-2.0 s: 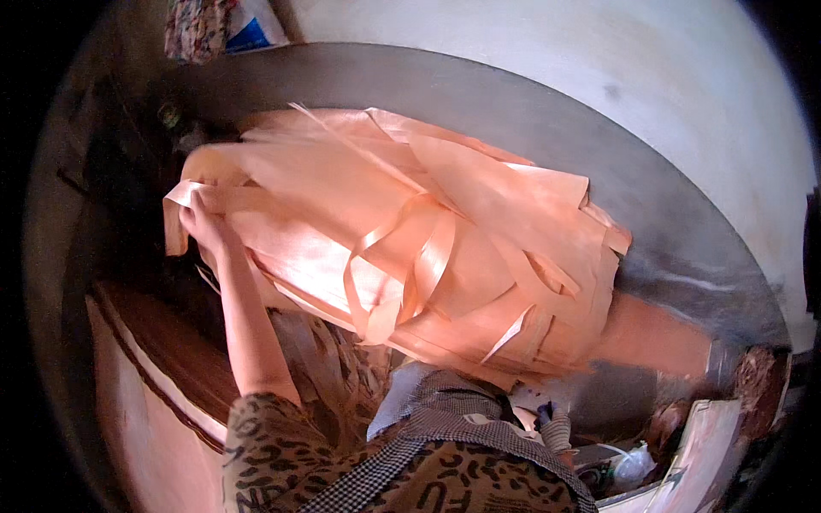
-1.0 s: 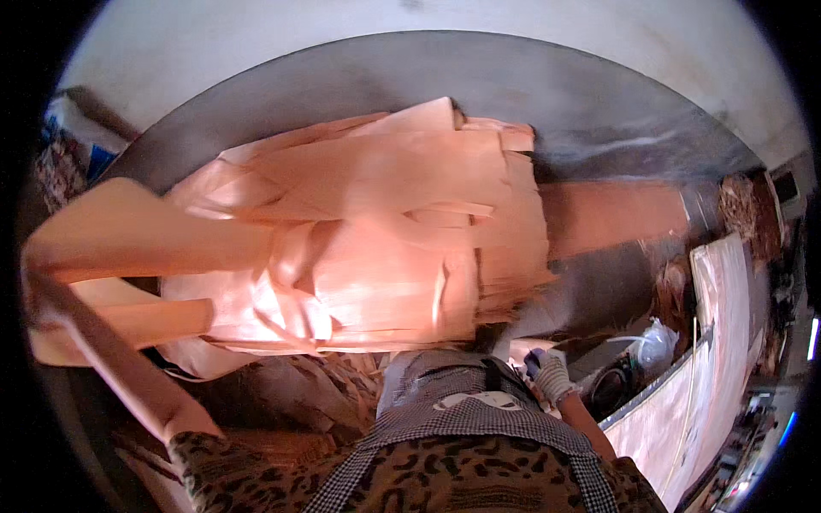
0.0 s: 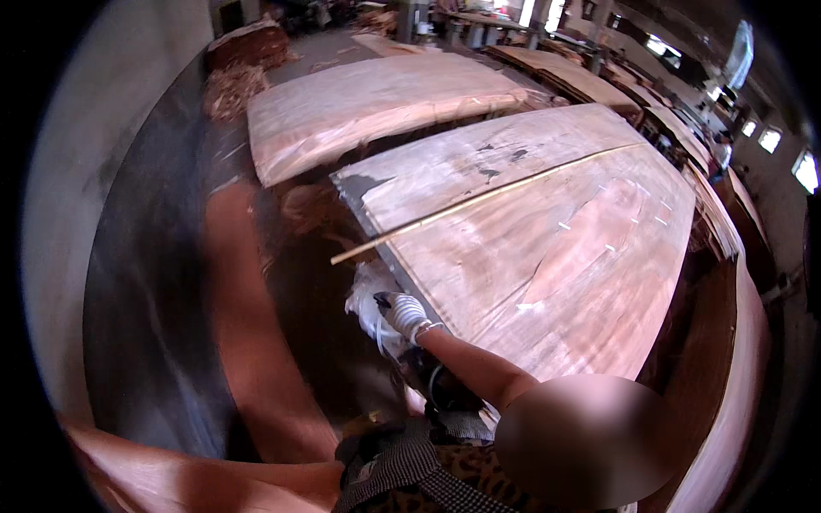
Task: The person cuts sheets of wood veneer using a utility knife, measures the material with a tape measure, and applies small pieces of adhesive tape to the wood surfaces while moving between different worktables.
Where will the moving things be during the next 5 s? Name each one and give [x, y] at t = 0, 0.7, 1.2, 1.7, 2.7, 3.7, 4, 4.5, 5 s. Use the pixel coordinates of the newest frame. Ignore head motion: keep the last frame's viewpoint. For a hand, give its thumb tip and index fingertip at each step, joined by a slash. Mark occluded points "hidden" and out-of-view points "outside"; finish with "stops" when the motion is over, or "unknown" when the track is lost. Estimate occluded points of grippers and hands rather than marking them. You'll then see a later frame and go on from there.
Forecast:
black utility knife: [382, 300] [478, 305] [407, 200] [358, 129] [449, 105] [396, 147] [412, 159] [373, 186] [340, 196]
large wood veneer sheet: [199, 481] [189, 260] [223, 141] [297, 72] [447, 151] [482, 249] [518, 267] [500, 275] [482, 267]
long thin bamboo stick: [500, 190] [562, 159] [592, 202] [606, 252] stops
left hand: [238, 400]/[232, 396] [244, 250]/[245, 249] [254, 110]/[258, 108] [281, 49]/[289, 48] [457, 58]/[464, 63] [475, 138]/[473, 144] [536, 157]/[533, 161] [504, 156]/[503, 159] [495, 156]/[494, 158]
right hand: [378, 308]/[377, 300] [463, 303]/[465, 297] [463, 345]/[468, 341] [365, 120]/[362, 127] [464, 99]/[468, 106] [407, 150]/[399, 150] [431, 167]/[424, 166] [390, 198]/[384, 197] [340, 205]/[335, 206]

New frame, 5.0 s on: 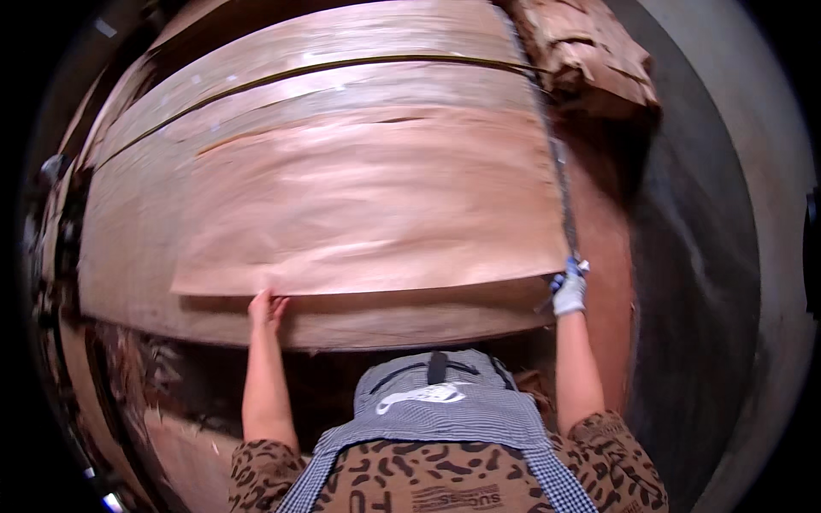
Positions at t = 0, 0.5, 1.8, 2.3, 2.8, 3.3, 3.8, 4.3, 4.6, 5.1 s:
black utility knife: [559, 282] [569, 272] [573, 276] [568, 280] [586, 273] [363, 266] [279, 247] [260, 280] [399, 298] [493, 297]
large wood veneer sheet: [372, 205] [381, 215] [377, 230] [382, 230] [390, 227] [381, 229] stops
left hand: [271, 285]/[274, 285] [264, 288]/[267, 293] [272, 300]/[275, 305] [261, 297]/[263, 303] [262, 298]/[270, 306] [313, 264]/[305, 250] [206, 243]/[196, 232] [201, 244]/[199, 233] [211, 235]/[203, 224] [362, 255]/[355, 232]
right hand: [569, 257]/[571, 262] [558, 266]/[560, 269] [563, 280]/[567, 281] [553, 278]/[558, 280] [575, 266]/[579, 266] [368, 272]/[370, 263] [278, 254]/[283, 247] [270, 281]/[275, 281] [409, 300]/[413, 298] [511, 301]/[508, 298]

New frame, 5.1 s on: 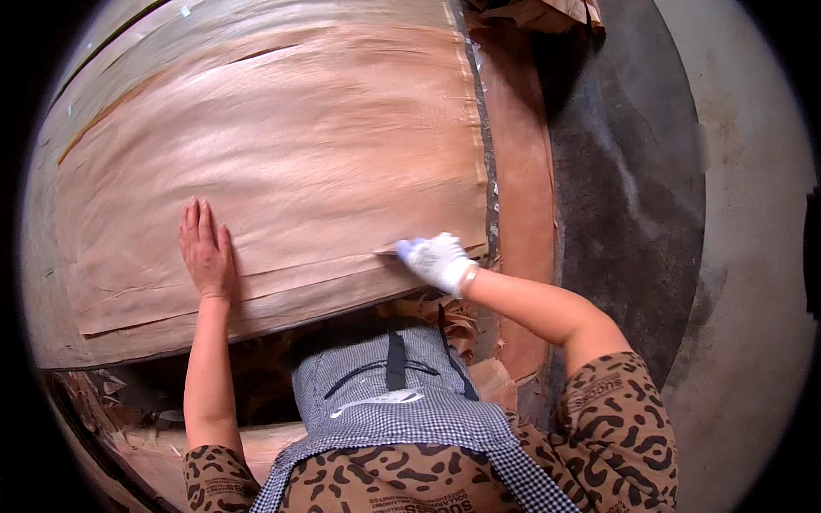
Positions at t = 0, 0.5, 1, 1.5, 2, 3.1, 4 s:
black utility knife: [390, 251] [468, 210] [220, 153] [83, 231] hidden [211, 106] [327, 34]
left hand: [218, 227]/[204, 200] [230, 227]/[212, 201] [82, 238]/[68, 226] [86, 252]/[71, 231] [67, 189]/[76, 171] [193, 120]/[176, 98] [197, 119]/[178, 98]
right hand: [413, 256]/[409, 250] [469, 214]/[469, 209] [219, 161]/[219, 153] [85, 217]/[90, 212] [88, 191]/[97, 185] [224, 100]/[234, 104] [340, 49]/[341, 26]

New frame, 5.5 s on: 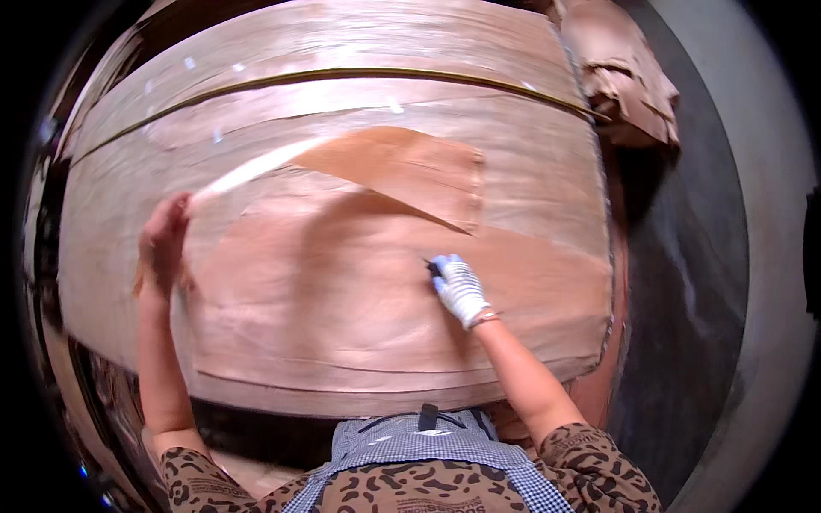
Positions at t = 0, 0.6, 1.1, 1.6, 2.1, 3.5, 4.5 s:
black utility knife: [432, 268] [394, 137] [337, 129] [278, 175] [267, 197] [369, 130] [416, 172]
long curled veneer strip: [353, 154] [253, 239] [189, 192] stops
left hand: [181, 213]/[181, 197] [149, 310]/[147, 303] [163, 200]/[157, 186] [221, 196]/[204, 185] [227, 190]/[219, 174] [272, 191]/[264, 179] [267, 195]/[261, 182]
right hand: [434, 277]/[434, 269] [391, 149]/[390, 135] [344, 139]/[345, 132] [286, 177]/[283, 172] [280, 196]/[287, 193] [379, 139]/[375, 131] [421, 176]/[420, 162]

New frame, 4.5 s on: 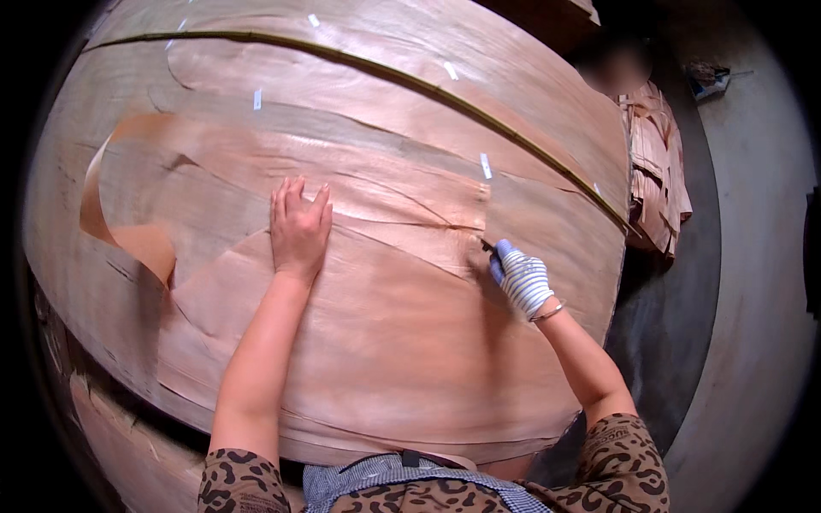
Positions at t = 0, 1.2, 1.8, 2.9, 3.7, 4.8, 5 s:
black utility knife: [490, 250] [381, 201] [381, 185] [362, 383] [205, 308] [341, 332] [356, 339]
large wood veneer sheet: [378, 340] [378, 340] [378, 340] [378, 340] [378, 340] [430, 373] [383, 349]
long curled veneer strip: [224, 147] [184, 184] [107, 342] [123, 311] [147, 348] [127, 284] [130, 323]
tapered veneer strip: hidden hidden hidden hidden hidden [275, 366] [249, 367]
left hand: [325, 206]/[324, 187] [214, 222]/[198, 177] [154, 473]/[151, 466] [168, 286]/[168, 275] [219, 265]/[222, 258] [167, 317]/[149, 287] [184, 325]/[158, 290]
right hand: [494, 258]/[497, 242] [390, 213]/[398, 207] [385, 201]/[389, 191] [364, 391]/[362, 376] [217, 326]/[223, 320] [341, 349]/[339, 330] [355, 350]/[361, 338]

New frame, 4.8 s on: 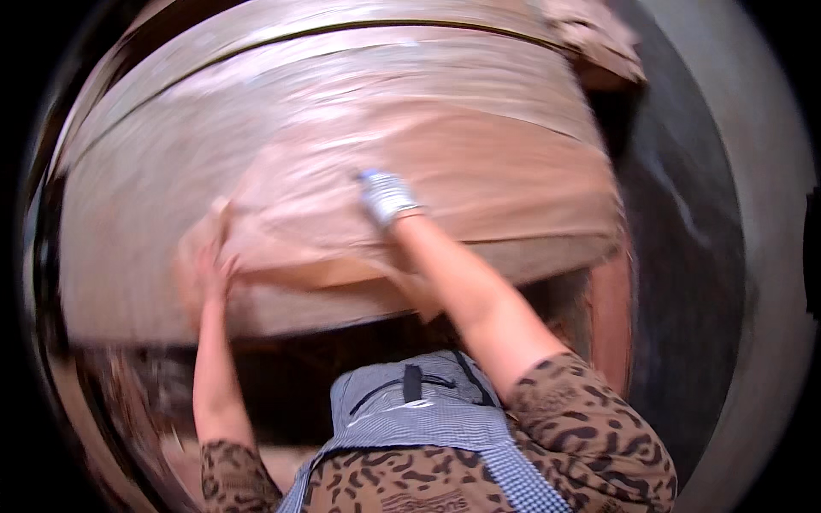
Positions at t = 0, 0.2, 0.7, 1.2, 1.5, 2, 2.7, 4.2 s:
black utility knife: [361, 177] [374, 179] [393, 179] [388, 180] [354, 160] [149, 422] hidden [86, 283]
large wood veneer sheet: [449, 192] [402, 188] [389, 183] [397, 181] [373, 192] [373, 181] [373, 181] hidden
long curled veneer strip: [192, 263] [200, 278] [161, 411] [161, 411] [161, 411] hidden hidden hidden
tapered veneer strip: [333, 269] [308, 263] [257, 271] [225, 431] [202, 448] [121, 464] [60, 366] [82, 280]
left hand: [232, 263]/[211, 241] [246, 254]/[220, 225] [293, 288]/[293, 283] [195, 465]/[190, 465] [177, 478]/[169, 475] unknown
right hand: [366, 188]/[361, 181] [377, 186]/[379, 180] [392, 189]/[394, 181] [391, 190]/[394, 180] [354, 181]/[354, 176] [156, 437]/[156, 431] [68, 317]/[65, 314] [86, 281]/[88, 278]

